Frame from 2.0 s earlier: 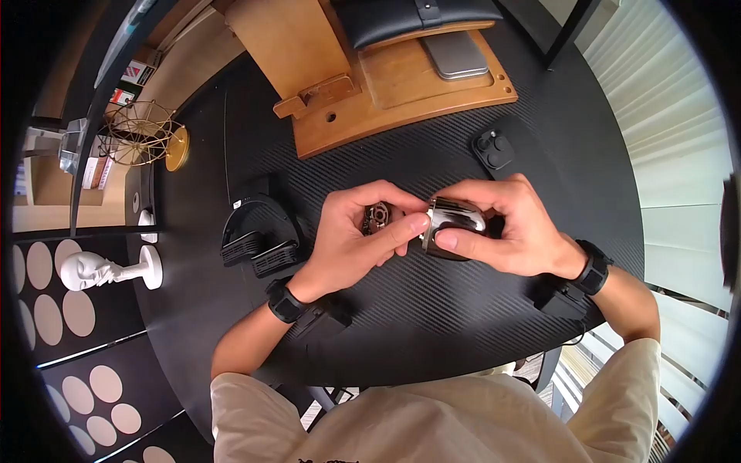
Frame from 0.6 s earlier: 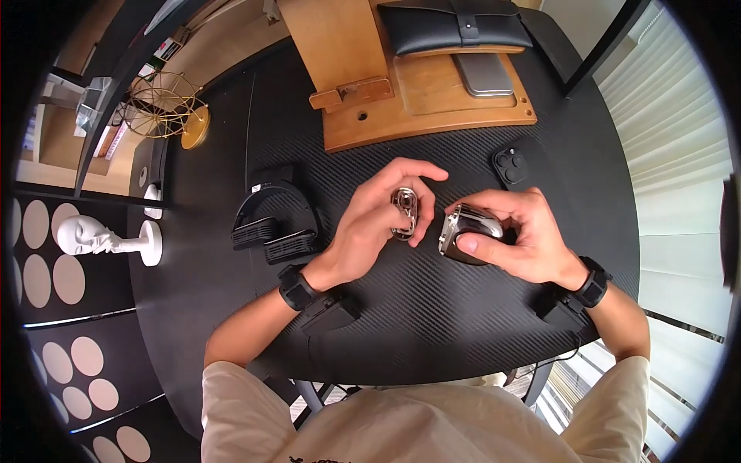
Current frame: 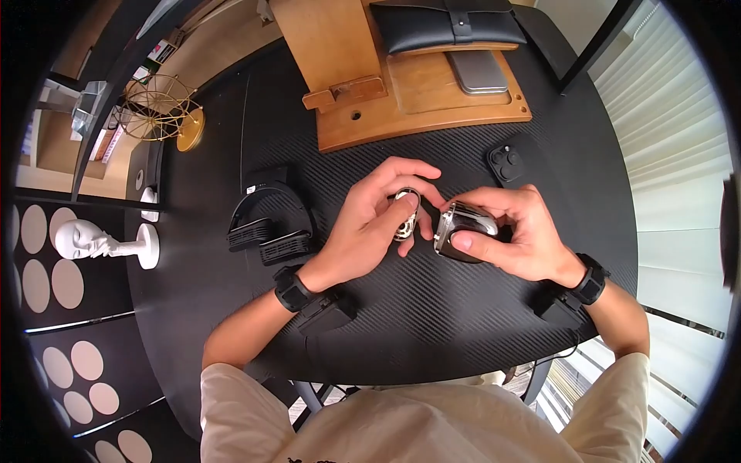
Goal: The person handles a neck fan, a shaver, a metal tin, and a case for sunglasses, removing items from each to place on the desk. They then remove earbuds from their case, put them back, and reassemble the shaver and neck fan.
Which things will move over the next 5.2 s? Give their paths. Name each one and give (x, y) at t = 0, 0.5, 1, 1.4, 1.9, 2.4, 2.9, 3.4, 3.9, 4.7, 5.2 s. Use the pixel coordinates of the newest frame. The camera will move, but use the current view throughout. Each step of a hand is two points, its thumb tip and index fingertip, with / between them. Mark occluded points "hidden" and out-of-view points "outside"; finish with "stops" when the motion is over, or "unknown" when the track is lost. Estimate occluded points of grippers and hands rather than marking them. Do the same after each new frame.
black and chrome shaver body: (467, 231) (468, 227) (473, 212) (470, 207) (466, 211) stops
chrome twin-blade shaver head: (405, 215) (413, 193) (418, 195) stops
left hand: (414, 199)/(433, 172) (425, 224)/(433, 159) (436, 231)/(438, 156) (434, 225)/(434, 152) (419, 204)/(435, 172) (419, 205)/(419, 189) (417, 205)/(419, 187) (413, 198)/(420, 178) (413, 199)/(418, 181) (411, 197)/(420, 179) (398, 186)/(425, 162)
right hand: (455, 240)/(450, 215) (456, 236)/(448, 206) (459, 217)/(451, 189) (459, 222)/(455, 191) (456, 229)/(451, 193) (455, 228)/(451, 192) stops

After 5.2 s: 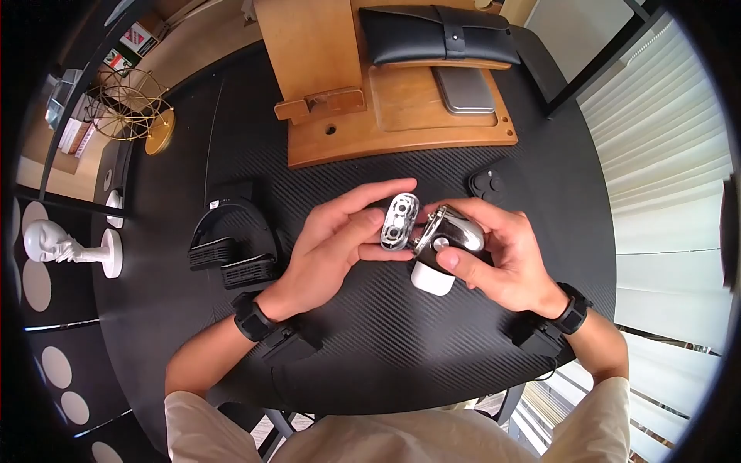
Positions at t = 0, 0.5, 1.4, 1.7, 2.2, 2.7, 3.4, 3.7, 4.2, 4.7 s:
chrome twin-blade shaver head: (399, 221) (406, 223) (414, 229) stops
left hand: (380, 208)/(409, 182) (391, 217)/(412, 186) (403, 231)/(414, 191) (403, 233)/(414, 193) (410, 245)/(413, 194) (409, 242)/(415, 192) (408, 241)/(409, 191) (406, 239)/(409, 189) (405, 236)/(406, 186) (402, 235)/(405, 185)

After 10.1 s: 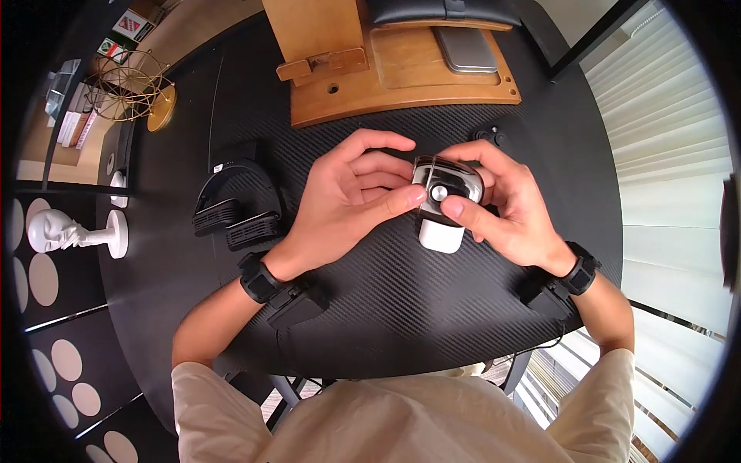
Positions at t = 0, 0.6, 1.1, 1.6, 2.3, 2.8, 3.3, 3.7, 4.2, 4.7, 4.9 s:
left hand: (417, 195)/(412, 147) (404, 182)/(409, 139) (411, 190)/(411, 144) (411, 188)/(409, 139) (409, 185)/(411, 145) (410, 188)/(412, 142) (406, 181)/(414, 147) (409, 187)/(409, 143) (415, 195)/(411, 145) stops

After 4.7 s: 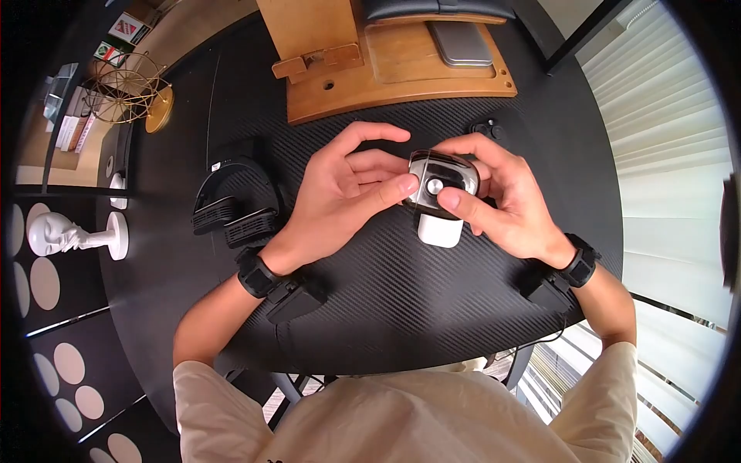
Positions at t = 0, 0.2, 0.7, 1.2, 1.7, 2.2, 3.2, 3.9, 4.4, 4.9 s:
black and chrome shaver body: (448, 184) (449, 183) (449, 184) (449, 184) (450, 184) (447, 187) (446, 187) (446, 187) (484, 121) (425, 57)
chrome twin-blade shaver head: (417, 178) (417, 177) (416, 178) (416, 177) (408, 183) (400, 189) (408, 185) (409, 184) (461, 94) (394, 56)
left hand: (408, 184)/(407, 137) (412, 183)/(404, 135) (402, 173)/(402, 131) (411, 180)/(403, 133) (399, 171)/(403, 131) (404, 172)/(403, 135) (406, 179)/(407, 137) (402, 171)/(407, 138) (391, 187)/(409, 178) (393, 202)/(406, 200)
right hand: (441, 198)/(438, 164) (442, 195)/(440, 162) (442, 194)/(439, 162) (441, 195)/(439, 163) (442, 195)/(440, 161) (442, 197)/(436, 163) (440, 195)/(429, 161) (443, 193)/(429, 158) (471, 127)/(468, 93) (403, 79)/(412, 51)

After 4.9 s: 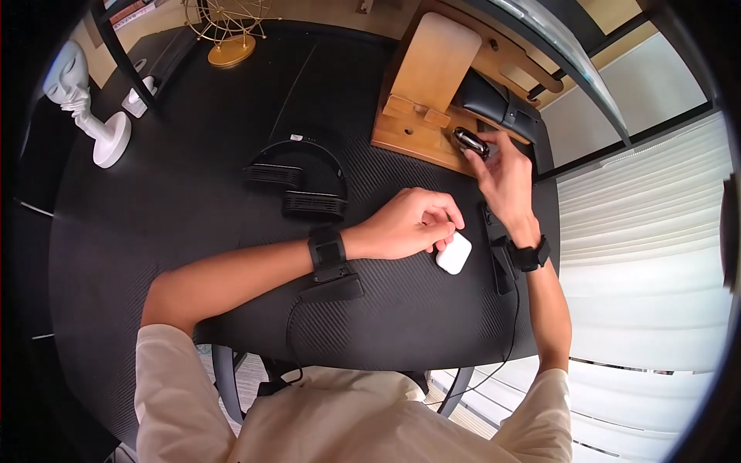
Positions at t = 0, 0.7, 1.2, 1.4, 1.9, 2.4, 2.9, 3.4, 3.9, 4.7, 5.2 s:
black and chrome shaver body: (475, 145) (453, 131) (462, 126) stops
chrome twin-blade shaver head: (460, 135) (447, 130) (451, 118) stops
white earbuds case: (453, 252) (453, 252) (453, 252) (453, 252) (453, 252) (453, 252) (453, 252) (455, 249) (434, 224) (428, 207) (438, 206)
left hand: (452, 229)/(457, 231) (453, 231)/(458, 233) (454, 232)/(458, 234) (454, 230)/(457, 233) (455, 232)/(460, 235) (455, 232)/(459, 234) (453, 232)/(457, 237) (455, 258)/(476, 228) (458, 247)/(467, 216) (447, 200)/(444, 191) (453, 196)/(450, 186)
right hand: (473, 157)/(485, 143) (451, 161)/(461, 127) (446, 153)/(465, 116) (465, 176)/(462, 148) (499, 394)/(511, 398) (449, 243)/(461, 234) (448, 243)/(463, 235) (404, 228)/(417, 215) (483, 221)/(470, 226) (466, 223)/(450, 222) (475, 214)/(460, 215)

